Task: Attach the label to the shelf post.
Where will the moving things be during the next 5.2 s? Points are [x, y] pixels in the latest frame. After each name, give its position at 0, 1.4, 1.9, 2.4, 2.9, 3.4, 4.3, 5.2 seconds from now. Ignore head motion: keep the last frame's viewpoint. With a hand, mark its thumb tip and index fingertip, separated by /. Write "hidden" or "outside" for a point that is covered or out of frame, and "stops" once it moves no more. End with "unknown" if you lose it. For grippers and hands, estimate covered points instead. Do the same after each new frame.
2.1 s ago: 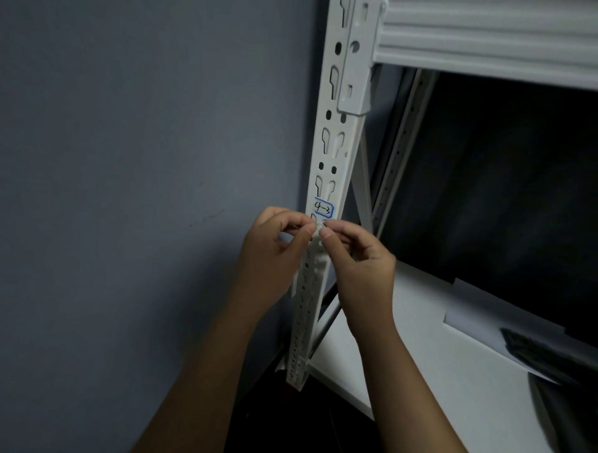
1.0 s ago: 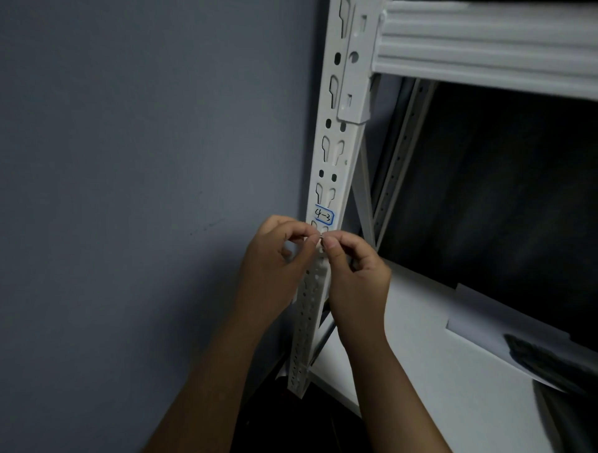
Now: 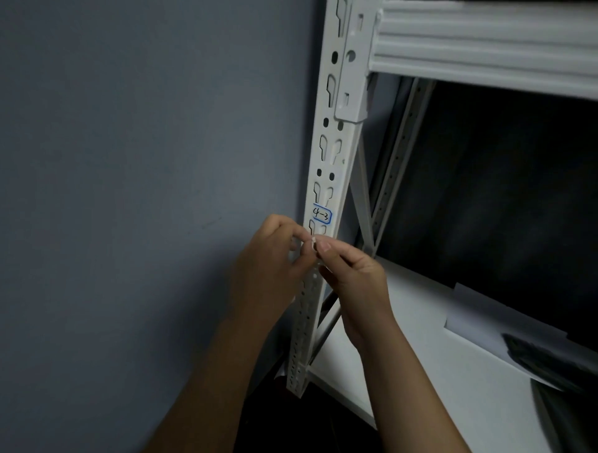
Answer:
left hand: [311, 238]/[304, 242] [313, 220]/[315, 225] [306, 203]/[309, 205] [311, 205]/[314, 205] [310, 206]/[313, 209] stops
right hand: [320, 244]/[310, 236] [352, 225]/[348, 227] [344, 215]/[346, 211] [343, 216]/[341, 216] stops

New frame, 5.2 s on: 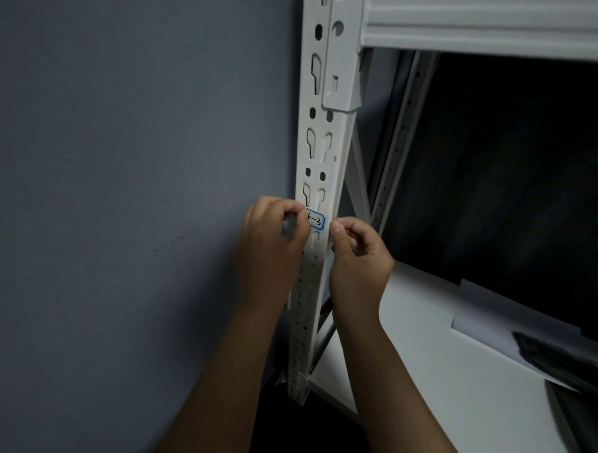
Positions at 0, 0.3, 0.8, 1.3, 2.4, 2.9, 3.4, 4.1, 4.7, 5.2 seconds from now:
left hand: [302, 210]/[299, 212] [299, 212]/[297, 214] [298, 214]/[296, 217] [303, 209]/[299, 212] [303, 214]/[304, 215] [294, 210]/[292, 214] [302, 212]/[305, 215] [303, 219]/[301, 220] [301, 225]/[296, 228] [299, 231]/[297, 233]

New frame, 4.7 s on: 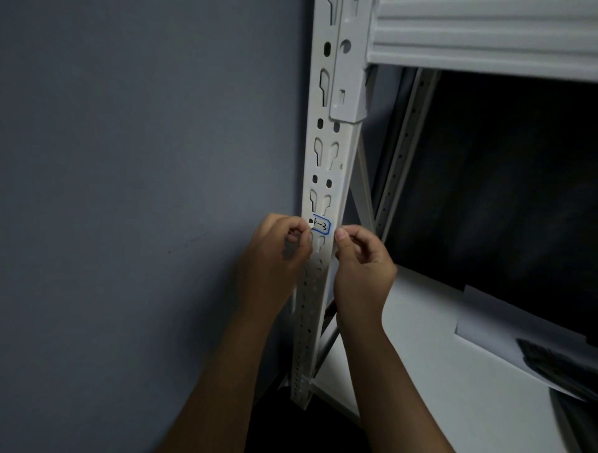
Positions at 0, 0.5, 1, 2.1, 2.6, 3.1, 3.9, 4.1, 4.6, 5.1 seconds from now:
left hand: [307, 229]/[302, 233] [306, 235]/[303, 237] [301, 240]/[302, 244] [291, 240]/[297, 239] [297, 244]/[303, 244] [302, 249]/[313, 255] [310, 234]/[300, 246] [295, 225]/[300, 218] [312, 215]/[315, 214] [314, 218]/[318, 217]
right hand: [342, 233]/[339, 231] [343, 235]/[339, 235] [340, 237]/[338, 235] [306, 248]/[304, 244] [312, 248]/[308, 238] [312, 255]/[308, 239] [356, 234]/[351, 233] [356, 229]/[352, 223] [343, 228]/[340, 224] [342, 231]/[341, 226]

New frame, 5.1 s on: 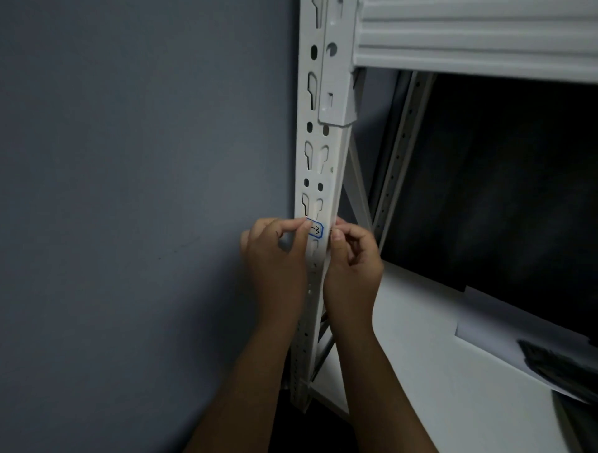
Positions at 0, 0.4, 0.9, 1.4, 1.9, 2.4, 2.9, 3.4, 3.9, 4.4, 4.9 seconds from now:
small torn label scrap: hidden hidden hidden hidden hidden hidden hidden [316, 234] [290, 262] [274, 248] [285, 241]
left hand: [306, 222]/[310, 220] [307, 221]/[311, 217] [309, 224]/[307, 224] [309, 224]/[310, 227] [308, 226]/[310, 222] [312, 223]/[313, 222] [312, 225]/[314, 226] [308, 235]/[319, 232] [292, 268]/[299, 264] [276, 248]/[277, 247] [287, 242]/[287, 240]
right hand: [335, 234]/[334, 229] [334, 234]/[332, 230] [335, 234]/[332, 230] [334, 234]/[331, 230] [335, 233]/[331, 230] [335, 233]/[331, 229] [331, 232]/[328, 228] [321, 240]/[322, 232] [309, 290]/[289, 263] [319, 231]/[318, 223] [320, 210]/[318, 216]

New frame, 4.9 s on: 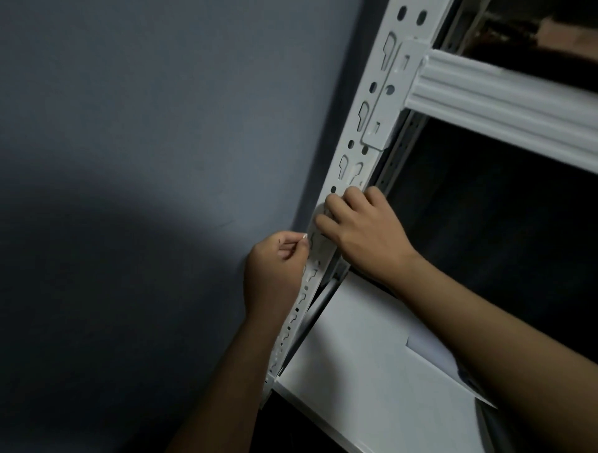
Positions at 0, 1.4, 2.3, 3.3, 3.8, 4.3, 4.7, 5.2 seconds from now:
small torn label scrap: [306, 236] [299, 248] [302, 247] [311, 241] hidden hidden hidden hidden
left hand: [305, 238]/[310, 235] [298, 250]/[303, 247] [302, 250]/[307, 247] [308, 243]/[315, 240] [322, 251]/[324, 234] [319, 222]/[317, 220] [329, 226]/[324, 224] [324, 223]/[324, 224]
right hand: [343, 215]/[335, 219] [340, 220]/[332, 218] [344, 223]/[335, 209] [332, 237]/[330, 224] [330, 237]/[325, 233] [361, 225]/[351, 222] [357, 225]/[348, 221] [353, 227]/[347, 223]

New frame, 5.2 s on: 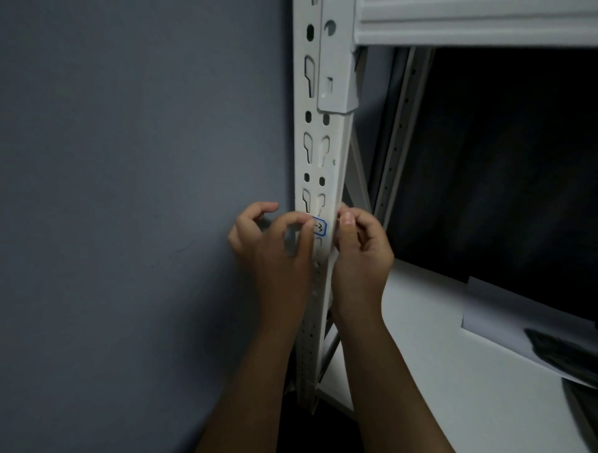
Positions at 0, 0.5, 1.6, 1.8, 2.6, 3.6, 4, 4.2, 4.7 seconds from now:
right hand: [347, 216]/[339, 212] [347, 218]/[341, 213] [344, 221]/[337, 216] [345, 221]/[339, 216] [336, 228]/[332, 225] stops

